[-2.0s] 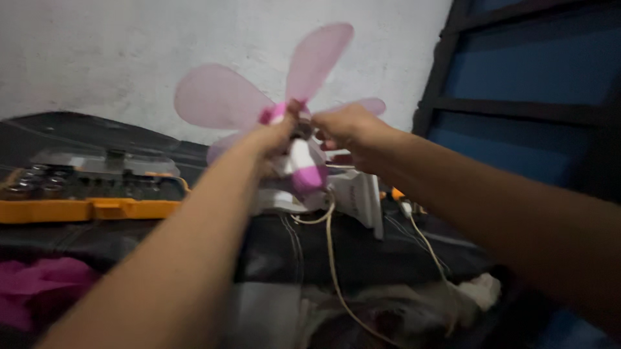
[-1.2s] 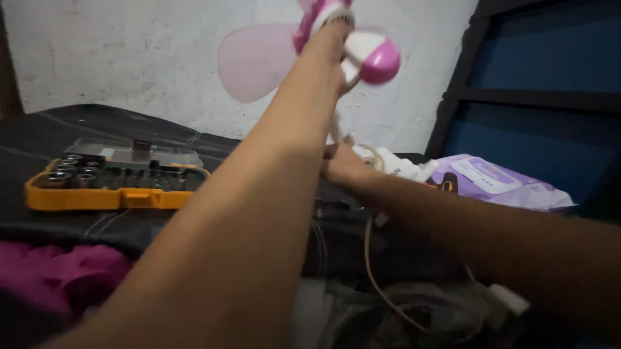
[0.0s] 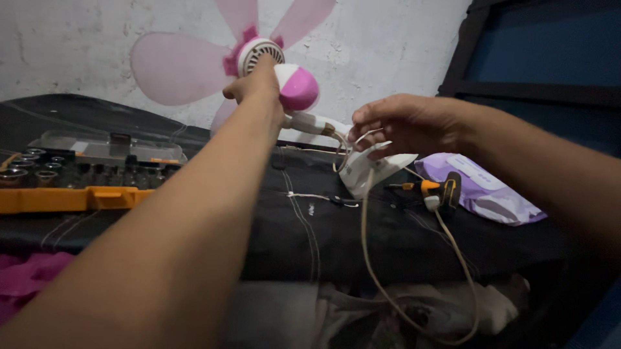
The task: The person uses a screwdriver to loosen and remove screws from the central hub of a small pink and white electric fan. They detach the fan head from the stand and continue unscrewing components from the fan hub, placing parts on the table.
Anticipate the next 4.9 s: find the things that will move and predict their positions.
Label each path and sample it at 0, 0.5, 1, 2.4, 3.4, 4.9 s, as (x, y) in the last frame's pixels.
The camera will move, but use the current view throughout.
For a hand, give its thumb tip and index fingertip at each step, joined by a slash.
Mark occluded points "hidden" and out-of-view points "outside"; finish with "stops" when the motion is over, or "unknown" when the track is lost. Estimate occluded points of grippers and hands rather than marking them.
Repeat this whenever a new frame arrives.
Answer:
pink fan blades with white hub: (258, 58) (258, 48) (231, 41) outside (307, 11) (300, 157)
pink and white egg-shaped fan housing: (294, 86) (303, 88) (307, 88) (350, 55) (364, 57) (304, 49)
white clip fan stand with cord: (369, 165) (373, 146) (366, 144) (347, 161) stops
left hand: (274, 61)/(236, 94) (263, 41)/(280, 48) (266, 33)/(279, 42) outside/(304, 5) outside/(304, 13) (283, 32)/(302, 36)
right hand: (358, 116)/(355, 130) (237, 148)/(232, 141) (170, 141)/(180, 139) (344, 40)/(348, 41) (354, 42)/(360, 50) (316, 119)/(313, 113)

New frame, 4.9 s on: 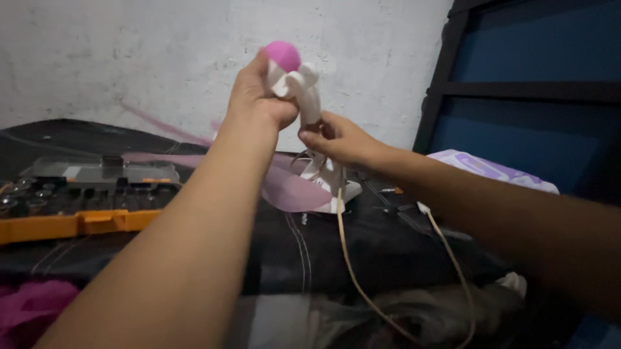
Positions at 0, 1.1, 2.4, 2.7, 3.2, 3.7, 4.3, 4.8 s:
pink fan blades with white hub: (264, 174) (200, 144) (200, 144) (200, 144) (200, 144) (200, 144) (200, 144) (246, 163)
pink and white egg-shaped fan housing: (281, 63) (236, 74) (234, 83) (244, 79) (260, 103) (261, 115) (245, 107) (319, 148)
white clip fan stand with cord: (328, 174) (463, 148) (398, 206) (398, 206) (464, 157) (482, 170) (522, 150) (463, 197)
left hand: (259, 48)/(278, 51) (216, 59)/(221, 59) (201, 68)/(227, 73) (227, 64)/(262, 74) (233, 107)/(276, 114) (236, 127)/(246, 121) (218, 120)/(237, 116) (274, 136)/(306, 144)
right hand: (294, 131)/(292, 125) (404, 144)/(409, 152) (398, 137)/(403, 129) (337, 166)/(365, 106) (364, 135)/(380, 152) (388, 146)/(388, 167) (419, 161)/(451, 181) (279, 143)/(285, 119)

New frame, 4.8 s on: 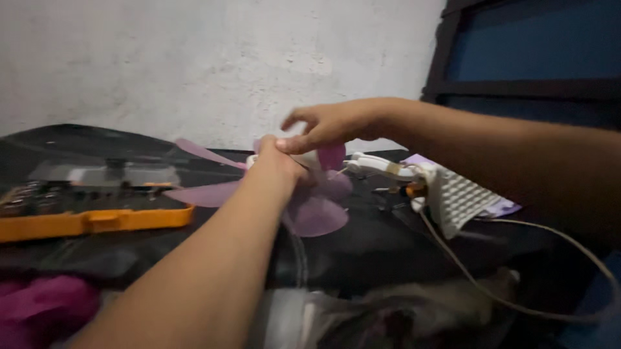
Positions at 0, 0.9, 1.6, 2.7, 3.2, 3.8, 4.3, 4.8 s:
pink fan blades with white hub: (254, 170) (301, 133) (254, 114) (276, 119) (272, 114) (274, 115) (278, 111) (273, 115)
pink and white egg-shaped fan housing: (322, 153) (346, 85) (390, 110) (342, 214) (340, 207) (274, 206) stops
orange and black T-handle screwdriver: (409, 191) (409, 191) (409, 191) (394, 199) (419, 78) (343, 75) (346, 71) (348, 79)
metal screwdriver bit: (379, 194) (379, 194) (379, 194) hidden hidden (291, 79) (297, 79) (300, 84)
left hand: (278, 142)/(309, 149) (298, 101)/(323, 125) (240, 94)/(249, 100) (251, 83)/(279, 89) (247, 91)/(273, 98) (280, 85)/(280, 91) (289, 91)/(273, 83) (293, 90)/(271, 85)
right hand: (283, 149)/(289, 125) (326, 74)/(322, 70) (362, 101)/(366, 91) (402, 201)/(398, 202) (403, 76)/(397, 77) (323, 67)/(332, 85) (322, 66)/(325, 88) (328, 72)/(343, 80)

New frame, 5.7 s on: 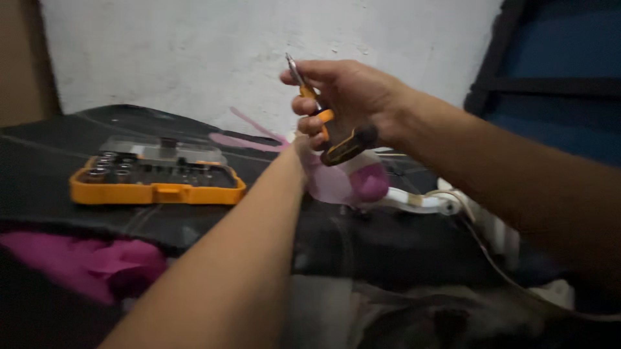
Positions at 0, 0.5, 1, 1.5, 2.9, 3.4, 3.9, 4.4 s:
pink fan blades with white hub: (306, 155) (315, 171) (299, 167) (318, 171) (290, 162) stops
orange and black T-handle screwdriver: (322, 114) (263, 137) (294, 150) (323, 137) (250, 195) (184, 211) stops
metal screwdriver bit: (288, 57) (272, 84) (258, 108) (303, 93) (304, 19) (181, 164) (168, 164) hidden
left hand: (332, 119)/(348, 135) (269, 153)/(266, 131) (277, 160)/(275, 148) (320, 185)/(308, 185) (257, 188)/(248, 203) (192, 195)/(193, 192) (194, 197)/(194, 203) (197, 196)/(200, 209)
right hand: (294, 67)/(284, 85) (180, 83)/(186, 101) (256, 103)/(259, 110) (298, 87)/(299, 93) (303, 20)/(294, 20) (177, 163)/(187, 165) (171, 166)/(180, 165) (135, 172)/(133, 166)

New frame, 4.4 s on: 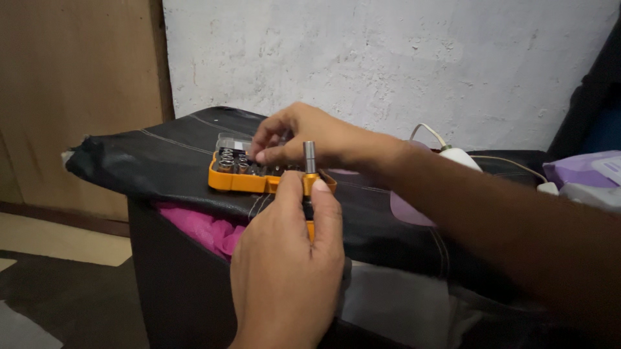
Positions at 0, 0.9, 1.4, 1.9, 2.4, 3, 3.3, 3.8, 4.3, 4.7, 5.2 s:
pink fan blades with white hub: (408, 189) (408, 189) (408, 189) (408, 189) (431, 168) (519, 121) (539, 130) (524, 130) (526, 128) (531, 130) (525, 132)
pink and white egg-shaped fan housing: (463, 167) (463, 167) (463, 167) (463, 167) (463, 167) (458, 197) (493, 206) stops
orange and black T-handle screwdriver: (310, 202) (386, 146) (452, 140) (464, 104) (494, 135) (545, 111) (536, 112) (546, 80) (516, 95) (512, 93) (505, 95)
metal screwdriver bit: (254, 158) (405, 92) (468, 97) (455, 116) (447, 128) (471, 106) (467, 112) (481, 100) (466, 120) stops
left hand: (322, 185)/(316, 198) (398, 137)/(380, 168) (468, 137)/(442, 169) (441, 81)/(447, 97) (391, 145)/(397, 153) (435, 102)/(439, 125) (459, 102)/(470, 124) (451, 107)/(467, 125) (454, 103)/(469, 125) (462, 104)/(472, 126) (464, 108)/(473, 135)
right hand: (260, 164)/(255, 159) (414, 87)/(415, 91) (473, 103)/(473, 107) (483, 99)/(458, 112) (498, 125)/(493, 134) (565, 101)/(549, 103) (558, 100)/(534, 106) (561, 64)/(543, 73) (524, 87)/(523, 90) (516, 88)/(519, 85) (514, 93)/(510, 83)

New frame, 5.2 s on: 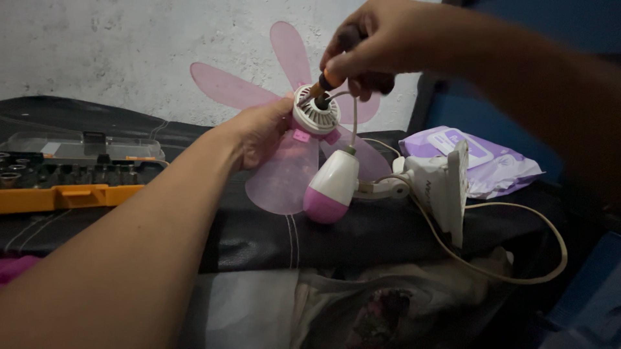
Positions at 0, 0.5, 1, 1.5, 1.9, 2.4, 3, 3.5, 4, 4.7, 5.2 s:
pink fan blades with white hub: (315, 110) (314, 111) (314, 108) (313, 109) (307, 118) (274, 164) (274, 164) (274, 164) (295, 158) (311, 133) (314, 89)
pink and white egg-shaped fan housing: (331, 187) (331, 187) (331, 187) (331, 187) (340, 189) (352, 195) stops
orange and black T-handle screwdriver: (332, 77) (335, 74) (334, 70) (328, 75) (329, 79) (315, 112) (290, 131) (330, 107) (343, 116) (344, 116) (373, 70)
metal screwdriver bit: (302, 105) (304, 102) (304, 101) (301, 103) (282, 103) (256, 102) (228, 107) (277, 100) (289, 110) (291, 113) (317, 73)
left hand: (304, 91)/(320, 119) (303, 90)/(323, 113) (305, 86)/(327, 111) (310, 94)/(325, 117) (301, 102)/(318, 134) (268, 122)/(249, 159) (227, 98)/(232, 114) (264, 127)/(267, 141) (283, 143)/(283, 156) (296, 119)/(312, 132) (278, 76)/(298, 80)
right hand: (336, 75)/(337, 66) (339, 77)/(339, 66) (332, 76)/(340, 64) (330, 76)/(338, 67) (334, 90)/(320, 75) (319, 103)/(313, 116) (300, 122)/(293, 134) (338, 96)/(330, 115) (351, 105)/(342, 120) (355, 108)/(340, 119) (381, 63)/(376, 75)

